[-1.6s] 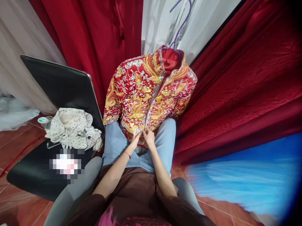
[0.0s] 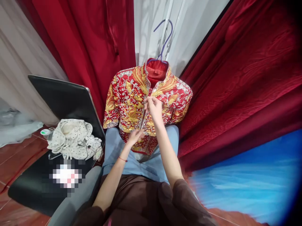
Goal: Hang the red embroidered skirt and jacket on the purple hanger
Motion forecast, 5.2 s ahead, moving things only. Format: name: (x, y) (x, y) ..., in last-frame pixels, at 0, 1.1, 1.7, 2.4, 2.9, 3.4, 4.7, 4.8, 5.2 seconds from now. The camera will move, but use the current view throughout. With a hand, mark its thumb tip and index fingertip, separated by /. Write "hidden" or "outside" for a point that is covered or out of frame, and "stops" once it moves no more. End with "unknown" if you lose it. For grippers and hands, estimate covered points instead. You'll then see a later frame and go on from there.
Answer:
left hand: (144, 129)/(142, 132) (146, 90)/(140, 79) (138, 66)/(134, 72) (135, 74)/(130, 76) (136, 63)/(129, 69) unknown
right hand: (148, 93)/(144, 101) (151, 84)/(152, 94) (144, 106)/(143, 108) (172, 85)/(177, 78) (181, 77)/(182, 85) (178, 102)/(183, 99) (186, 123)/(183, 121) (186, 124)/(186, 121) (163, 88)/(162, 78)

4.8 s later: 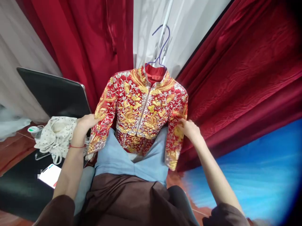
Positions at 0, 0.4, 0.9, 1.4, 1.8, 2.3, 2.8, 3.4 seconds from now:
left hand: (105, 119)/(98, 121) (146, 85)/(147, 76) (146, 69)/(142, 64) (132, 80)/(126, 69) (120, 71)/(117, 75) (121, 77)/(117, 76) (144, 102)/(141, 87) (151, 75)/(147, 66)
right hand: (179, 125)/(179, 122) (159, 89)/(158, 79) (164, 74)/(166, 69) (170, 85)/(172, 81) (178, 82)/(179, 88) (177, 85)/(179, 87) (144, 106)/(147, 94) (149, 86)/(148, 91)

